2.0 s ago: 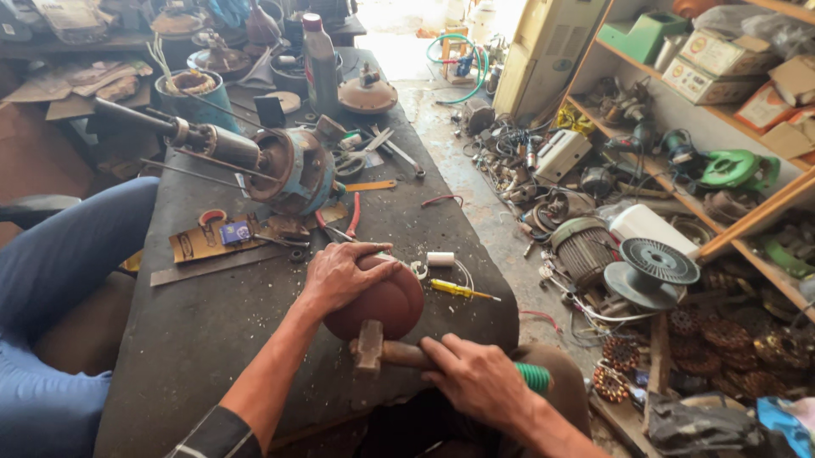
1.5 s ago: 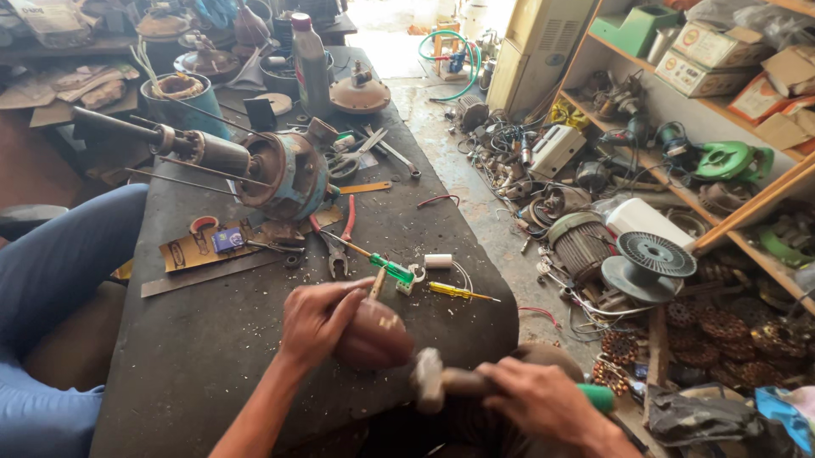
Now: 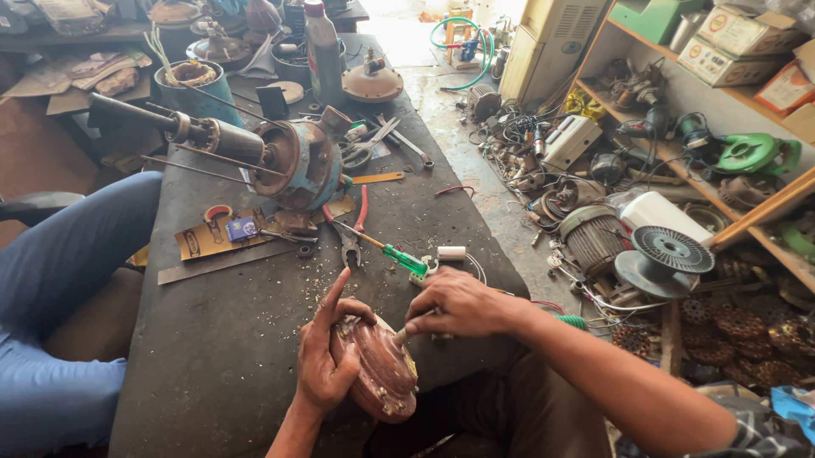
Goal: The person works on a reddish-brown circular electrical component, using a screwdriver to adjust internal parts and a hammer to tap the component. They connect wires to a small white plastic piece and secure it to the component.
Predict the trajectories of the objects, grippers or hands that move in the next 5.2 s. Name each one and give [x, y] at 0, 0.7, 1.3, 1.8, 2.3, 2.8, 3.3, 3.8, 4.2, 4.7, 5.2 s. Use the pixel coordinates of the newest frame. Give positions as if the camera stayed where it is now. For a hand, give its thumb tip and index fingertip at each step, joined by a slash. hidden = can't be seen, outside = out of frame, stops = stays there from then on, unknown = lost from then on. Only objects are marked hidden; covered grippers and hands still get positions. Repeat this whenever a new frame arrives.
reddish-brown round fan motor housing: [376, 366] [382, 362] [386, 365] [400, 392] [470, 383] outside [539, 450] [517, 419] outside [471, 427] [375, 408]
left hand: [351, 357]/[344, 268] [363, 351]/[360, 259] [372, 353]/[368, 258] [327, 358]/[353, 325] [447, 343]/[506, 334] [497, 352]/[570, 357] [496, 356]/[571, 364] [459, 350]/[531, 357] [425, 372]/[489, 375] [384, 374]/[443, 362] [317, 382]/[386, 353]
right hand: [411, 331]/[413, 322] [425, 349]/[414, 331] [431, 352]/[421, 324] [453, 275]/[423, 308] [598, 223]/[571, 298] [731, 399]/outside [714, 352]/[653, 421] outside/[751, 351] outside [544, 382]/[525, 412] [410, 391]/[399, 381]

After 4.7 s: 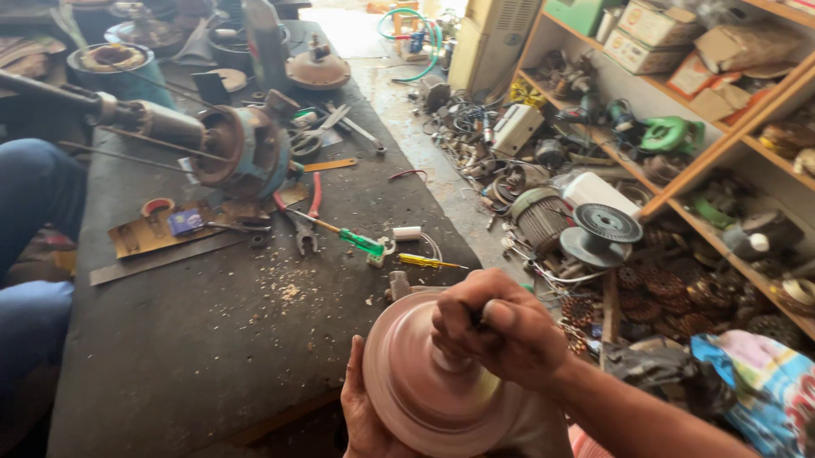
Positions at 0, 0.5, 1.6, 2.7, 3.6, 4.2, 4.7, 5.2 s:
reddish-brown round fan motor housing: [442, 375] [349, 372] [384, 376] [328, 342] [328, 318] [337, 309] [335, 309] [333, 304]
left hand: [355, 343]/[412, 327] [288, 355]/[356, 324] [330, 349]/[382, 336] [263, 333]/[312, 307] [272, 291]/[307, 281] [291, 261]/[315, 272] [347, 280]/[336, 240] [336, 277]/[324, 250]
right hand: [505, 310]/[490, 348] [383, 347]/[371, 340] [445, 366]/[427, 347] [370, 319]/[366, 299] [366, 266]/[359, 284] [362, 271]/[357, 281] [362, 279]/[358, 280] [406, 245]/[399, 226]

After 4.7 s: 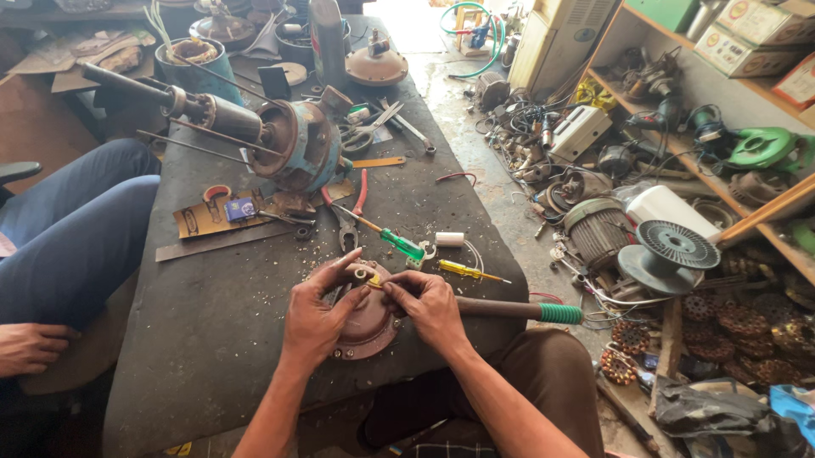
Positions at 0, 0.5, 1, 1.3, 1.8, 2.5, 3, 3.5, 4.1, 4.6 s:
small white plastic bracket: [422, 254] [422, 254] [420, 252] [423, 261] [429, 276] [385, 322] [359, 304] [348, 300] stops
left hand: [369, 287]/[361, 246] [359, 283]/[349, 255] [351, 289]/[349, 255] [346, 293]/[350, 254] [345, 291]/[342, 259] [347, 304]/[333, 257] [339, 317]/[313, 273] [326, 304]/[305, 269] stops
right hand: [387, 286]/[383, 286] [434, 254]/[429, 234] [419, 237]/[414, 236] [420, 252]/[423, 245] [435, 263]/[434, 261] [381, 339]/[374, 320] [357, 320]/[358, 296] [429, 270]/[424, 260] [428, 253]/[431, 252] [370, 308]/[364, 294]

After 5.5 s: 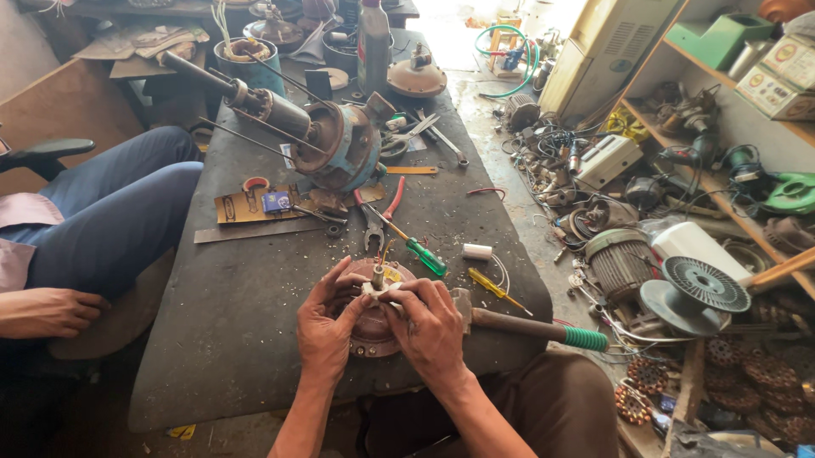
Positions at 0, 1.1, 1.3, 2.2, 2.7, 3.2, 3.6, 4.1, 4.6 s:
reddish-brown round fan motor housing: [377, 312] [374, 314] [376, 312] [377, 307] [379, 302] [381, 297] [381, 297] [381, 299] [371, 292]
small white plastic bracket: [379, 293] [380, 290] [382, 287] [386, 286] [390, 283] [388, 279] [380, 278] [386, 277] [384, 268]
left hand: [370, 298]/[349, 260] [377, 279]/[357, 226] [379, 277]/[354, 229] [384, 271]/[379, 210] [380, 270]/[386, 211] [382, 268]/[383, 211] [383, 288]/[375, 225] [377, 285]/[370, 231] [377, 287]/[355, 239]
right hand: [386, 308]/[386, 294] [385, 301]/[394, 287] [386, 298]/[396, 282] [388, 296]/[397, 279] [393, 290]/[398, 270] [390, 287]/[398, 267] [391, 285]/[398, 267] stops

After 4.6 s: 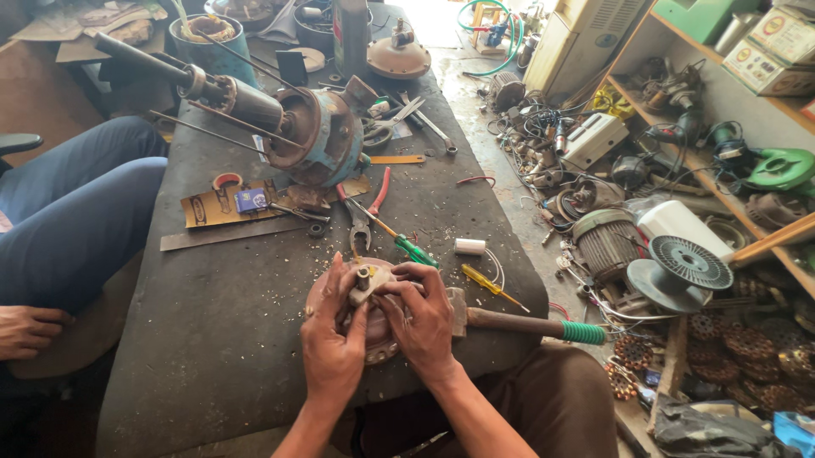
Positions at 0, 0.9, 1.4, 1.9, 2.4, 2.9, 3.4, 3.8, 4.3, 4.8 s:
reddish-brown round fan motor housing: [357, 313] [360, 309] [374, 309] stops
small yellow screwdriver: [488, 285] [488, 285] [481, 278] [443, 307] [430, 318] [417, 314] [411, 307] [413, 305] [412, 305] [415, 312]
left hand: [363, 307]/[335, 255] [373, 306]/[334, 258] [382, 297]/[341, 248] [383, 297]/[341, 247] [384, 297]/[343, 248] [383, 296]/[343, 246] stops
right hand: [377, 298]/[382, 285] [379, 294]/[383, 284] [485, 284]/[483, 257] [446, 312]/[449, 295] [436, 326]/[436, 307] [423, 326]/[423, 307] [419, 309]/[417, 294] [415, 305]/[412, 291] [409, 305]/[410, 293] [405, 314]/[408, 297]

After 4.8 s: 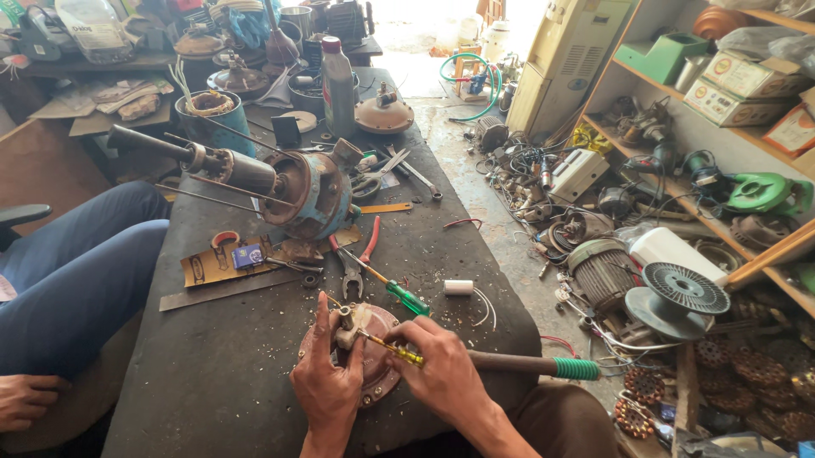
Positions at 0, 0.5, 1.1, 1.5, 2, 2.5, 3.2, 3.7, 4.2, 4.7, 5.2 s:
small white plastic bracket: [352, 331] [350, 334] [351, 333] [351, 333] [352, 331] [351, 332] [351, 333] [354, 333] [356, 336] [355, 337] [369, 347]
small yellow screwdriver: [400, 352] [397, 349] [401, 352] [400, 348] [400, 351] [399, 347] [398, 348] [394, 352] [396, 361] [399, 360] [428, 355]
left hand: [362, 338]/[319, 292] [362, 339]/[318, 294] [361, 340]/[317, 294] [363, 338]/[319, 294] [362, 339]/[317, 294] [362, 339]/[317, 293] [363, 340]/[318, 294] [364, 342]/[321, 296] [364, 345]/[325, 298] [363, 346]/[324, 297] [363, 356]/[345, 298]
right hand: [386, 355]/[389, 338] [389, 343]/[394, 338] [386, 355]/[391, 343] [390, 348]/[392, 340] [383, 357]/[388, 339] [387, 346]/[392, 336] [387, 354]/[383, 339] [392, 368]/[381, 338] [383, 365]/[378, 337] [385, 366]/[379, 341] [419, 360]/[409, 344]

